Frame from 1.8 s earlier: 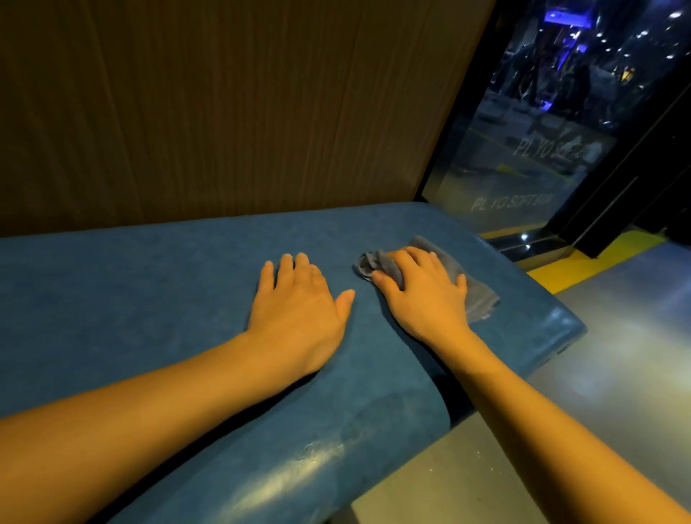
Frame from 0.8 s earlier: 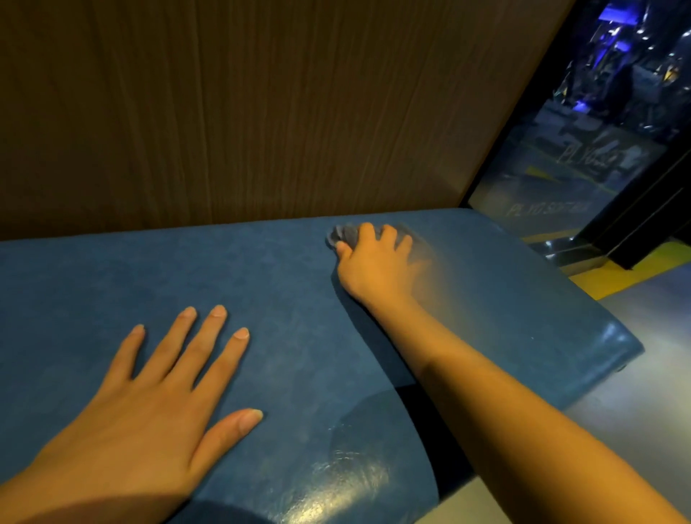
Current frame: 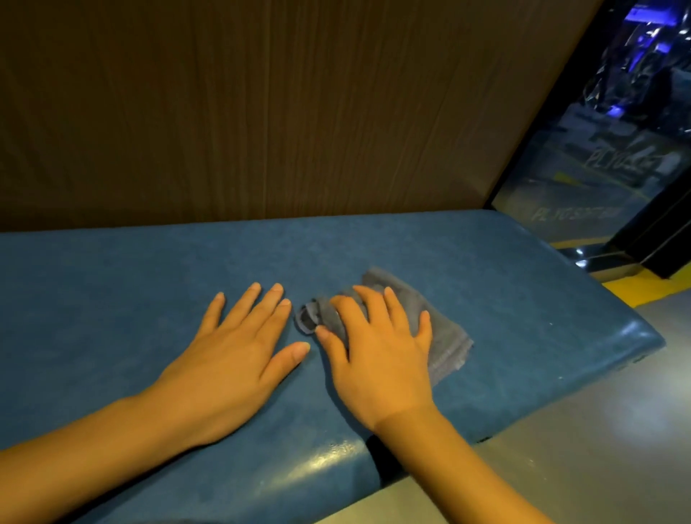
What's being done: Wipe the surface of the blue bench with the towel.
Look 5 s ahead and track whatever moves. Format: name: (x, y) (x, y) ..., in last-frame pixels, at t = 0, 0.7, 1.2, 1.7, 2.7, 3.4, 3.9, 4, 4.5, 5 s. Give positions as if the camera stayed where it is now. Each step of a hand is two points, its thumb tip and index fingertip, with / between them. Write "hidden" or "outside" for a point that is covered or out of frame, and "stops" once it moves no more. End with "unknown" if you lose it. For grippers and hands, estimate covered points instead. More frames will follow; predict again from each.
blue-gray towel: (389, 322) (272, 367) (248, 247) (189, 250) (189, 469) (57, 271) outside outside outside outside
left hand: (299, 357)/(295, 283) (124, 472)/(157, 392) (134, 460)/(159, 384) (140, 452)/(142, 397) (72, 434)/(111, 366) outside outside outside unknown
right hand: (320, 323)/(326, 302) (169, 361)/(198, 321) (176, 242)/(196, 229) (111, 277)/(113, 258) outside outside outside outside outside unknown

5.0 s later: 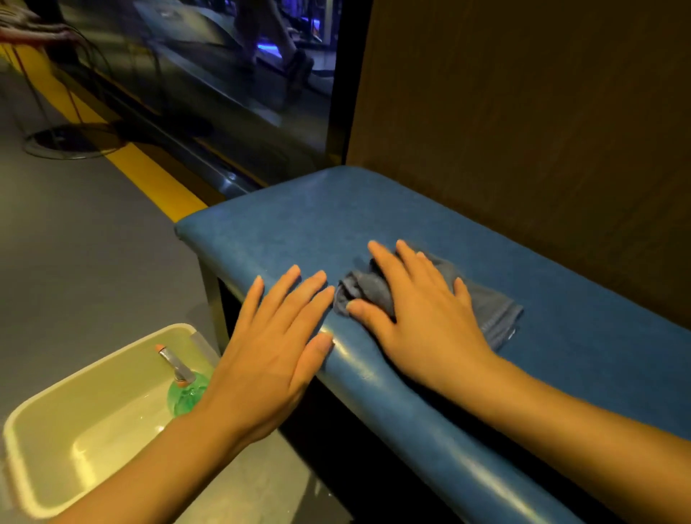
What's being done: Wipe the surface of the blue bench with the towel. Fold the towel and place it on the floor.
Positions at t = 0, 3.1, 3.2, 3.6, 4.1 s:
blue-gray towel: (432, 300) (222, 482) (217, 507) (222, 510) (219, 513)
left hand: (334, 322)/(332, 293) (213, 465)/(232, 470) (205, 474)/(223, 481) (212, 519)/(209, 500) outside/(204, 483)

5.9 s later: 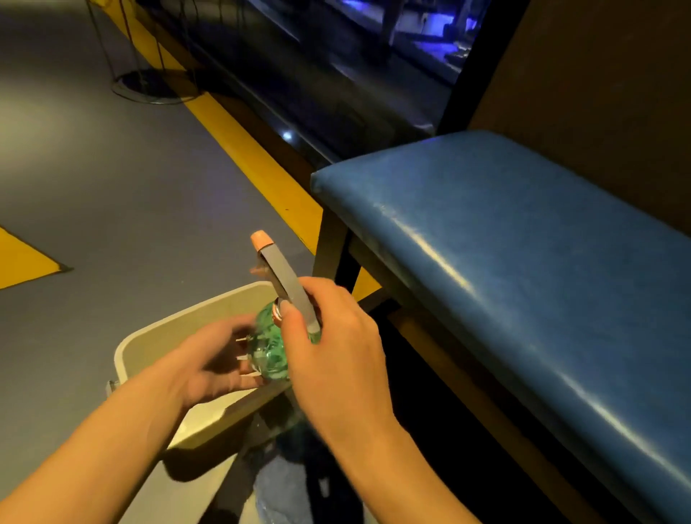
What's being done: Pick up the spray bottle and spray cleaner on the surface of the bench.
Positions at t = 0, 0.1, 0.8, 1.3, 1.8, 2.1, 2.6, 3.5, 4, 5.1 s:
green spray bottle: (280, 326) (317, 325) outside outside outside outside outside outside outside hidden
right hand: (278, 299)/(274, 285) (317, 302)/(317, 279) unknown

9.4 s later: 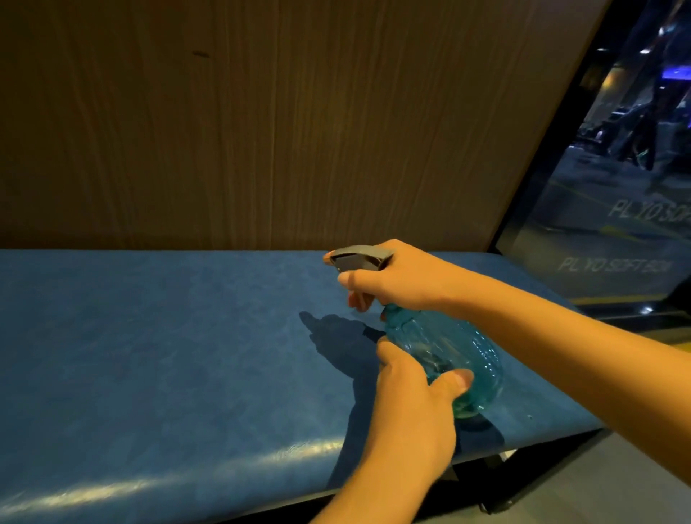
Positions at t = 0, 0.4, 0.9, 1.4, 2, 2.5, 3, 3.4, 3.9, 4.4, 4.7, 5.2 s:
green spray bottle: hidden hidden hidden hidden (537, 348) (555, 346) (597, 390) (607, 429) (607, 437) (616, 487) outside outside

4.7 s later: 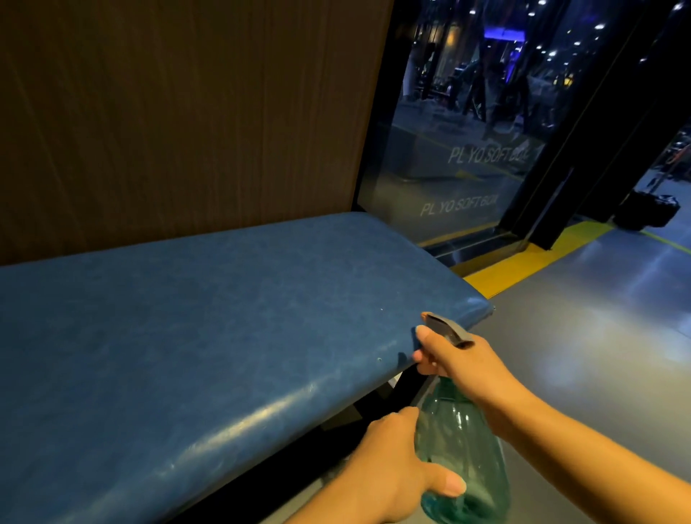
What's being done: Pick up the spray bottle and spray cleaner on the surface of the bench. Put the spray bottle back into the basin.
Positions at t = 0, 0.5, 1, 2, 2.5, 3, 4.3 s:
green spray bottle: (459, 438) (448, 431) (422, 401) outside hidden hidden hidden
left hand: (463, 477)/(442, 423) (453, 477)/(426, 417) (436, 436)/(404, 366) outside unknown
right hand: (415, 327)/(408, 325) (399, 329)/(391, 320) (375, 293)/(367, 297) outside unknown

